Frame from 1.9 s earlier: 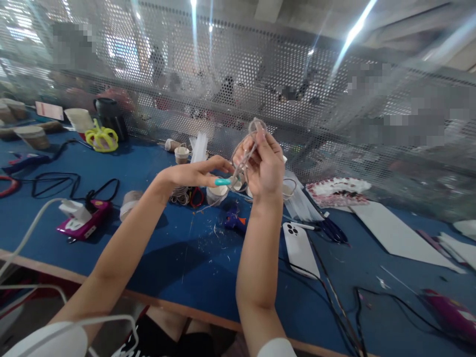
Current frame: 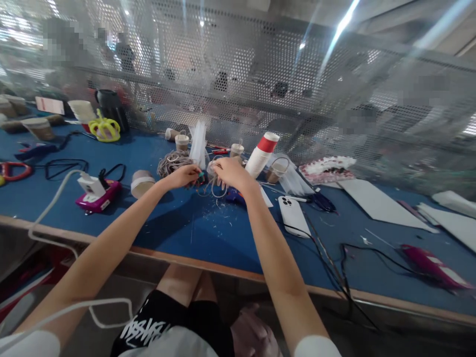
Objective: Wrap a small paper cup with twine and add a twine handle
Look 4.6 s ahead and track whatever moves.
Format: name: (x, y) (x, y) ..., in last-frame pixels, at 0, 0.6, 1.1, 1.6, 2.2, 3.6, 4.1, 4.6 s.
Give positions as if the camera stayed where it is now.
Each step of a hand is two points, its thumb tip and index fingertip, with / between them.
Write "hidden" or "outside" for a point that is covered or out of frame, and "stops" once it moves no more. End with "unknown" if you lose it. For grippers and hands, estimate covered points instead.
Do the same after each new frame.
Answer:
loose length of twine: (218, 185) (209, 187) (201, 189) (199, 178) (198, 184) (203, 186) (205, 189) (205, 192)
left hand: (201, 177)/(201, 178) (201, 191)/(197, 193) (200, 172)/(197, 176) (189, 152)/(184, 156) (182, 145)/(180, 151) (185, 150)/(184, 154) (195, 155)/(194, 161) (212, 178)/(211, 173)
right hand: (213, 166)/(215, 175) (210, 181)/(214, 179) (210, 181)/(211, 180) (207, 192)/(206, 186) (218, 183)/(214, 181) (220, 176)/(213, 175) (209, 175)/(215, 171) unknown

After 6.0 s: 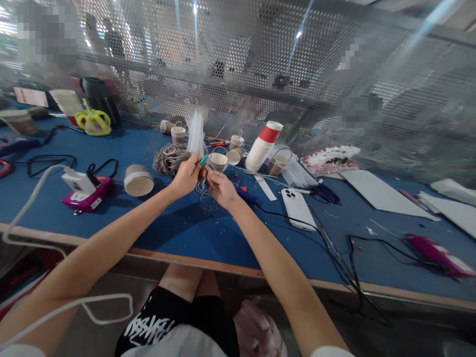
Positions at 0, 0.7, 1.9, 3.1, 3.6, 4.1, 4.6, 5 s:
left hand: (204, 162)/(203, 168) (192, 153)/(190, 160) (205, 163)/(204, 169) (206, 159)/(201, 169) (205, 162)/(202, 168) (187, 146)/(185, 153) (196, 150)/(200, 156) (211, 174)/(212, 170)
right hand: (205, 168)/(206, 177) (209, 166)/(216, 182) (206, 167)/(214, 184) (203, 170)/(208, 179) (204, 168)/(209, 184) (209, 171)/(207, 166) (217, 165)/(202, 169) (236, 157)/(212, 165)

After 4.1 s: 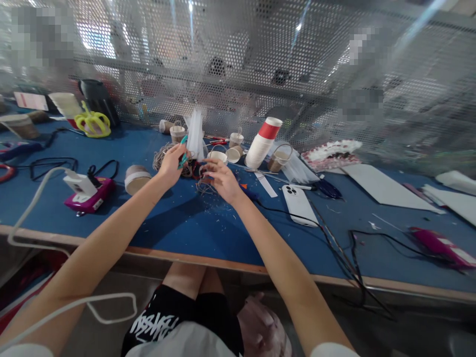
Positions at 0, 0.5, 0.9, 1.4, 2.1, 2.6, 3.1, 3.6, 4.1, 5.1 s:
loose length of twine: (204, 183) (205, 185) (207, 185) (209, 186) (204, 185) (207, 187) (214, 188) stops
blue hot glue gun: (248, 193) (248, 193) (248, 193) (248, 193) (248, 193) (248, 193) (238, 187) (256, 172) (264, 164) (247, 171)
left hand: (185, 145)/(184, 152) (195, 149)/(200, 154) (210, 172)/(212, 169) (208, 176)/(211, 168) (202, 162)/(202, 159) (199, 178)/(196, 173) (191, 158)/(189, 162) (214, 169)/(212, 182) (204, 164)/(213, 157) (197, 160)/(203, 151)
right hand: (208, 169)/(206, 165) (217, 163)/(201, 168) (235, 155)/(211, 163) (249, 147)/(241, 169) (204, 175)/(205, 168) (234, 157)/(227, 163) (240, 197)/(243, 182) (250, 179)/(253, 174) (252, 165)/(250, 167) (224, 183)/(229, 182)

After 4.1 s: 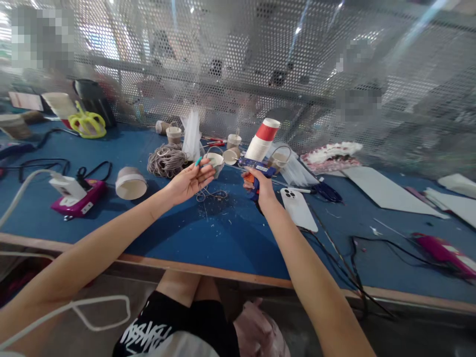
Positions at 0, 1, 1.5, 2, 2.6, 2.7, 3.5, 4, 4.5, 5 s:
blue hot glue gun: (257, 168) (240, 176) (261, 167) (258, 163) (260, 165) (260, 164) (292, 165) (282, 172) (277, 173) (274, 174)
long thin wire: hidden hidden hidden hidden hidden hidden hidden (234, 187) (236, 190) (232, 197)
left hand: (198, 166)/(207, 159) (191, 162)/(197, 153) (197, 76)/(208, 75) unknown
right hand: (248, 167)/(245, 170) (218, 186)/(224, 185) (240, 168)/(240, 172) (240, 170)/(239, 177) (240, 170)/(237, 178) (240, 170)/(238, 177) (265, 162)/(259, 162) (248, 168)/(250, 166) (238, 172)/(243, 174) (237, 172)/(240, 174)

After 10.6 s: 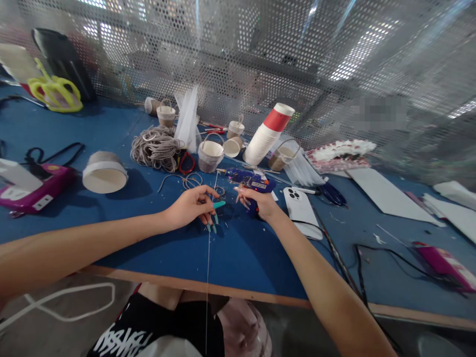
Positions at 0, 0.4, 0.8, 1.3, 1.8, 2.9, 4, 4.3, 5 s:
long thin wire: (208, 253) (208, 253) (206, 253) (204, 252) (202, 252) (198, 252) stops

